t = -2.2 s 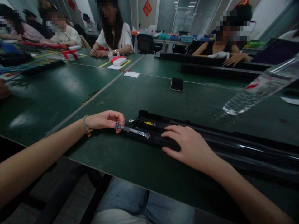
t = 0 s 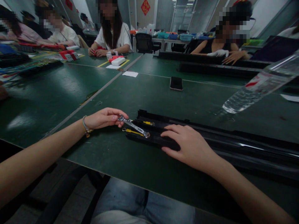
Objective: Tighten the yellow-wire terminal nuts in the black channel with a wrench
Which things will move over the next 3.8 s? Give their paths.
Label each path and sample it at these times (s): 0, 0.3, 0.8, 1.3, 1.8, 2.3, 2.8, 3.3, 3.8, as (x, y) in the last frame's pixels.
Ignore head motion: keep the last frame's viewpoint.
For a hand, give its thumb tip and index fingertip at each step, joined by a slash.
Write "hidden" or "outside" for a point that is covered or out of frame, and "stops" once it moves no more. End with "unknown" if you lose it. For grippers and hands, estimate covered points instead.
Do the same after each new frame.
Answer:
left hand: (119, 119)/(127, 117) (119, 120)/(126, 118) (117, 123)/(123, 123) (114, 129)/(120, 126) (114, 130)/(120, 127) (114, 130)/(120, 127) (115, 128)/(121, 127) (115, 129)/(122, 129) (115, 129)/(122, 130)

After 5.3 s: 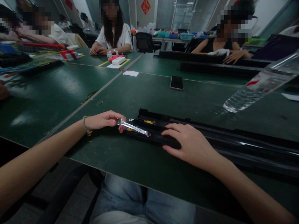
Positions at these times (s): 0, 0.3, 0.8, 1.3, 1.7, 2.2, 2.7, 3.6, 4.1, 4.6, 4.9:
left hand: (119, 124)/(123, 130) (119, 123)/(124, 130) (119, 123)/(124, 130) (119, 123)/(125, 130) (119, 123)/(124, 130) (116, 128)/(124, 127) stops

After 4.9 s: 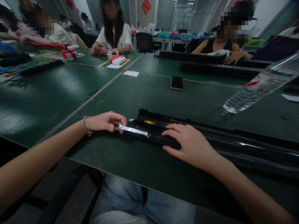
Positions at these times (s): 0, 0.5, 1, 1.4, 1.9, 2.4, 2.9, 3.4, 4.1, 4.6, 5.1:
left hand: (117, 130)/(123, 131) (117, 131)/(124, 133) (118, 130)/(124, 134) (118, 130)/(124, 134) (118, 131)/(126, 132) (116, 130)/(126, 126) (118, 123)/(123, 122) (121, 120)/(126, 118) stops

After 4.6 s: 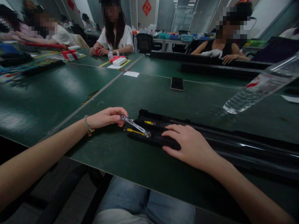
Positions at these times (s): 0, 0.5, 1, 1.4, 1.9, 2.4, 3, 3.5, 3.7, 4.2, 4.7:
silver combination wrench: (136, 126) (136, 126) (136, 126) (136, 127) (136, 126) (136, 125) (136, 126) (134, 127) (133, 129) (133, 131) (135, 126)
left hand: (122, 119)/(127, 118) (122, 119)/(127, 118) (123, 119)/(128, 119) (125, 123)/(127, 123) (125, 116)/(130, 119) (123, 116)/(132, 115) (124, 116)/(131, 115) (120, 122)/(126, 122) (117, 127)/(124, 126) (115, 130)/(121, 128) (121, 121)/(128, 117)

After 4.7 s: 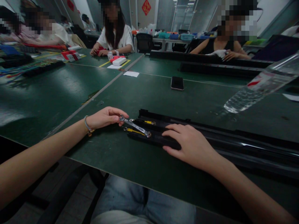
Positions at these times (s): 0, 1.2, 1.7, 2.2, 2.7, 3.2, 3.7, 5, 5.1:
left hand: (121, 120)/(128, 117) (121, 120)/(126, 118) (115, 130)/(120, 125) (114, 130)/(120, 126) (120, 121)/(126, 118) (123, 117)/(129, 115) (120, 121)/(124, 119) (123, 118)/(128, 116) (124, 117)/(129, 115)

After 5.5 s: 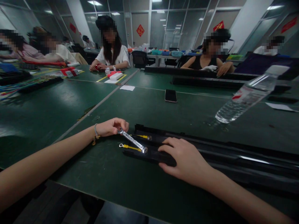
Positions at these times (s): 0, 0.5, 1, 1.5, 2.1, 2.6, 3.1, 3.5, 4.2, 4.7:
silver combination wrench: (133, 141) (130, 144) (128, 150) (132, 142) (133, 141) (129, 147) (128, 148) (132, 141) (131, 142) (129, 146)
left hand: (118, 133)/(123, 131) (109, 144)/(115, 137) (102, 155)/(111, 146) (116, 137)/(121, 133) (118, 136)/(123, 132) (106, 150)/(113, 142) (105, 154)/(111, 143) (116, 137)/(122, 133) (115, 139)/(120, 136) (107, 150)/(115, 141)

